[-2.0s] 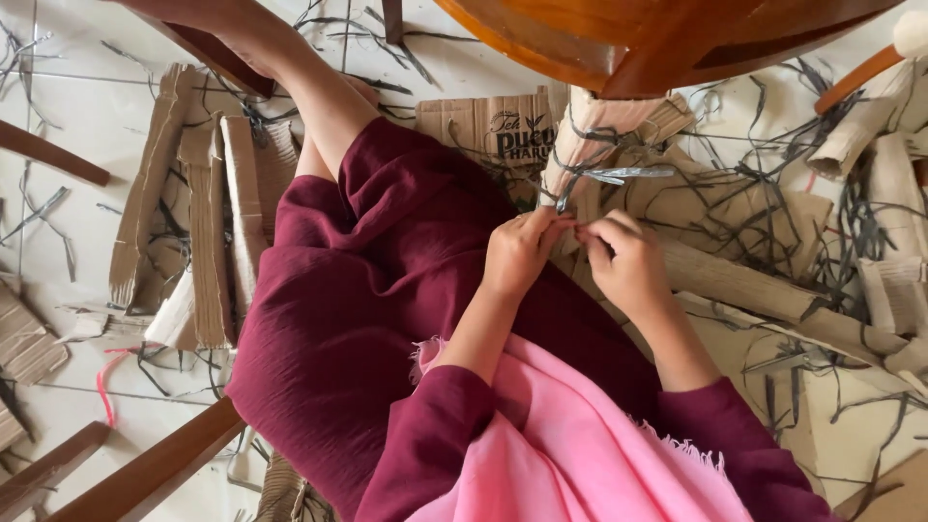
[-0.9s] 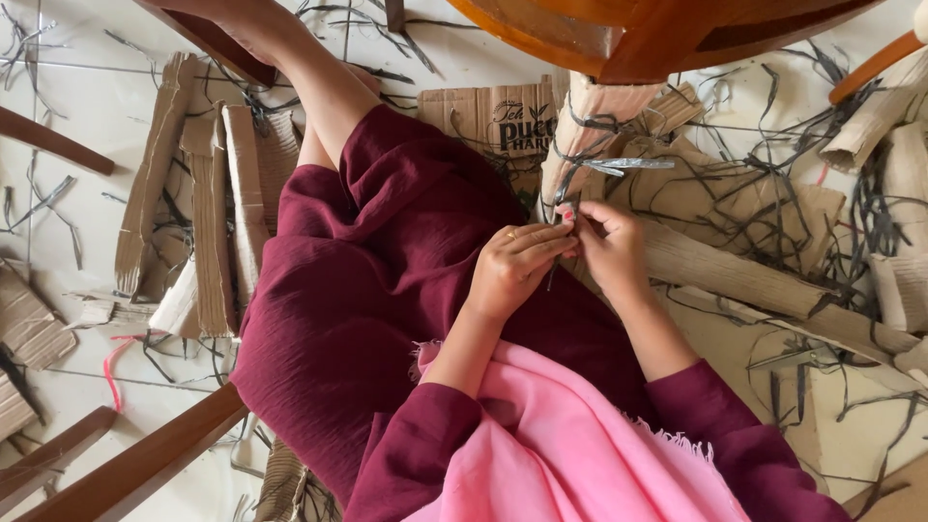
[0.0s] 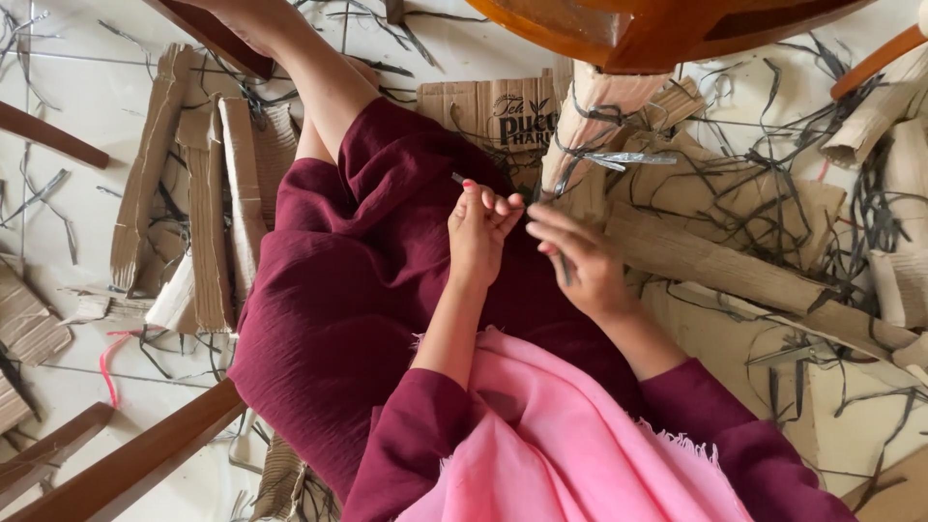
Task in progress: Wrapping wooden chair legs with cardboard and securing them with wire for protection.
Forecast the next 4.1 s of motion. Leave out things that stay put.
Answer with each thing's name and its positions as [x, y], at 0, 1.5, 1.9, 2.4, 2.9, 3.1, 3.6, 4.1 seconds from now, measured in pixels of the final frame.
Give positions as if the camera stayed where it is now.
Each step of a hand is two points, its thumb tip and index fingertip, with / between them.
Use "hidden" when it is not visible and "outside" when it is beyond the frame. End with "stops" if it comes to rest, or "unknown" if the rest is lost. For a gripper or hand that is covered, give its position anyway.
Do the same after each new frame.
left hand: [462, 182]/[486, 206] [547, 202]/[547, 194] [557, 210]/[553, 198] stops
right hand: [538, 241]/[528, 229] [538, 227]/[543, 251] [523, 249]/[520, 244] [557, 219]/[558, 231] [559, 203]/[557, 198] [554, 195]/[567, 182] [554, 196]/[556, 195] [555, 204]/[547, 208]

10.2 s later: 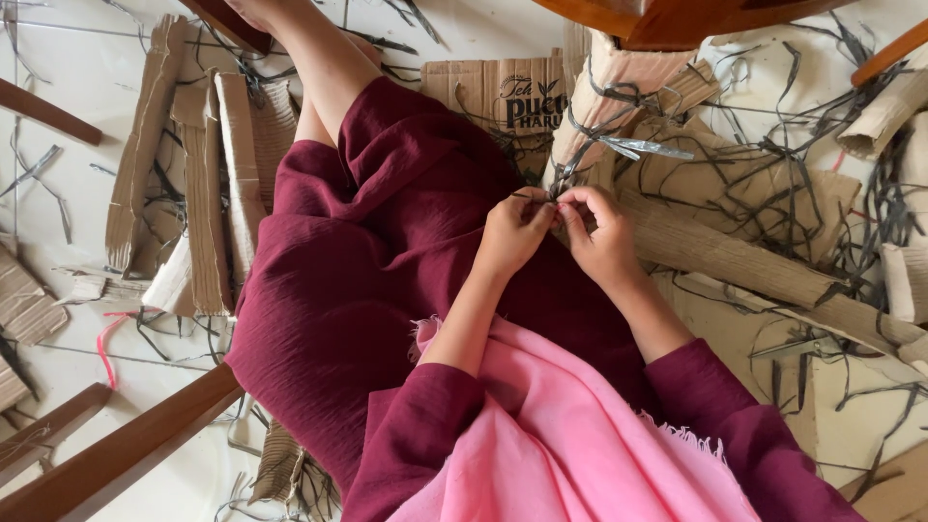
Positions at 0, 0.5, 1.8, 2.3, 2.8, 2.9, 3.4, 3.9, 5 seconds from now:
left hand: [544, 206]/[552, 203] [548, 210]/[550, 209] [568, 197]/[576, 197] [563, 199]/[565, 202] [561, 204]/[567, 193] [562, 206]/[568, 188] [569, 213]/[561, 209] [566, 214]/[558, 212] [543, 192]/[544, 196]
right hand: [559, 200]/[558, 197] [571, 194]/[568, 194] [570, 213]/[566, 211] [573, 210]/[571, 206] [568, 205]/[559, 205] [572, 204]/[560, 204] [577, 200]/[572, 200] [570, 206]/[562, 216] [549, 216]/[544, 234]

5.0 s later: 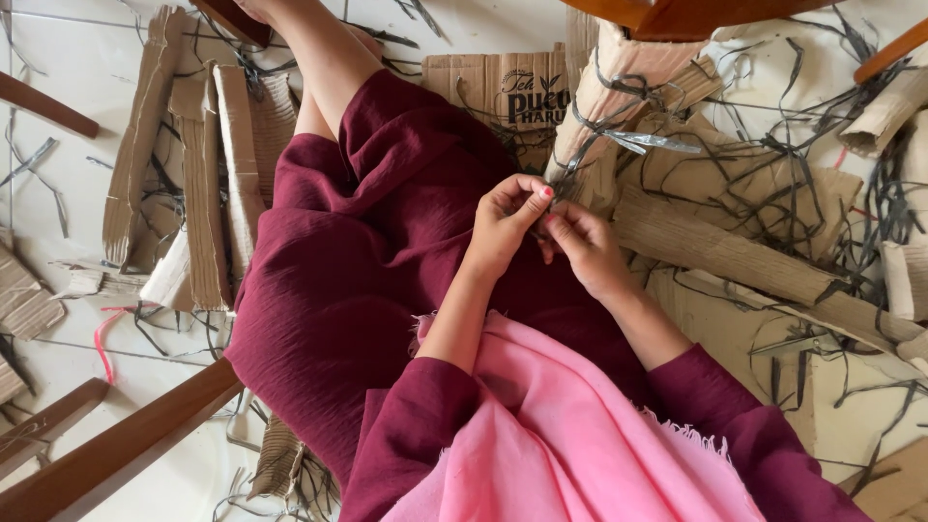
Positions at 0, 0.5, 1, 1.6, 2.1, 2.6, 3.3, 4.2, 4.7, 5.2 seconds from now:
left hand: [544, 187]/[545, 191] [544, 185]/[543, 188] [557, 194]/[549, 194] [560, 195]/[553, 194] [559, 195]/[552, 195] [557, 193]/[551, 194] [563, 199]/[555, 193] [560, 195]/[555, 189] [557, 194]/[552, 185] [560, 201]/[561, 214]
right hand: [549, 211]/[544, 229] [545, 222]/[540, 236] [545, 226]/[543, 233] [545, 225]/[541, 231] [545, 225]/[541, 232] [542, 224]/[540, 230] [545, 228]/[542, 232] [553, 218]/[553, 218] [543, 232]/[546, 233] [554, 217]/[552, 227]

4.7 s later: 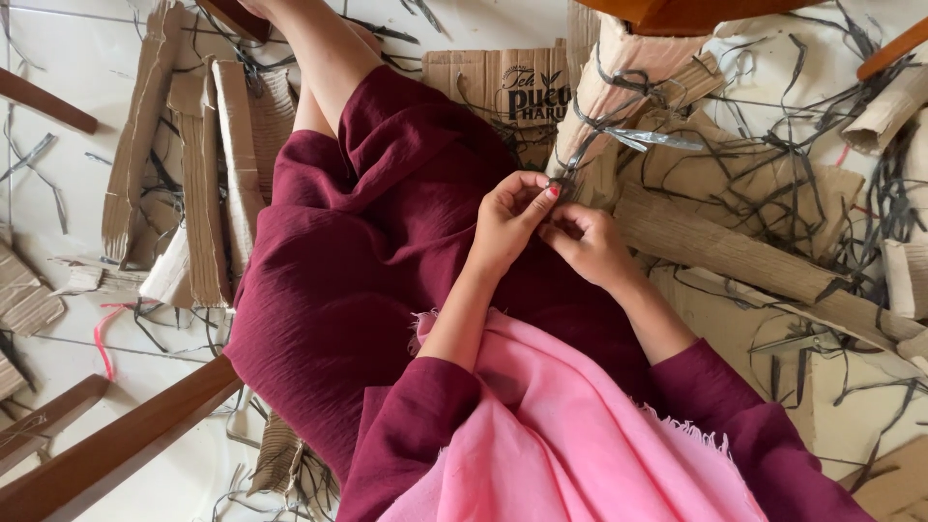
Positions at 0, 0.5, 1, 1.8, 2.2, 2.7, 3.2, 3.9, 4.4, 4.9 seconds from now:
left hand: [556, 193]/[552, 184] [560, 199]/[561, 213] [540, 191]/[542, 212] [563, 201]/[569, 189] [558, 198]/[563, 196] [552, 194]/[558, 191] stops
right hand: [542, 230]/[546, 232] [553, 216]/[551, 226] [558, 228]/[557, 245] [556, 229]/[556, 247] [555, 226]/[558, 245] [552, 225]/[553, 246] [549, 224]/[550, 243] [547, 223]/[547, 242] [549, 224]/[549, 244] [554, 223]/[552, 241]

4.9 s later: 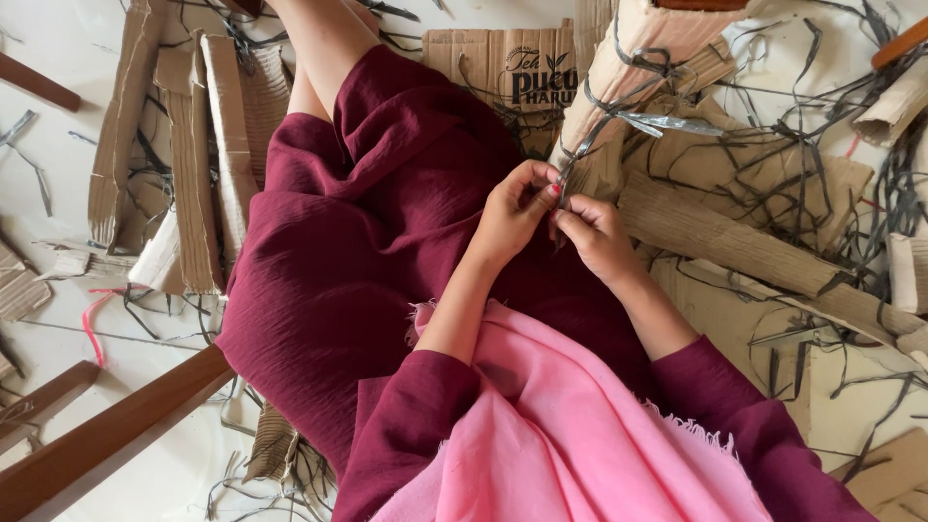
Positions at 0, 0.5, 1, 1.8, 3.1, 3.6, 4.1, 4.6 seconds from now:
right hand: [557, 214]/[554, 233] [554, 214]/[551, 233] [557, 214]/[556, 233] [551, 212]/[550, 233] [570, 193]/[563, 211] [565, 209]/[564, 229] [567, 191]/[564, 211] [564, 191]/[561, 202]

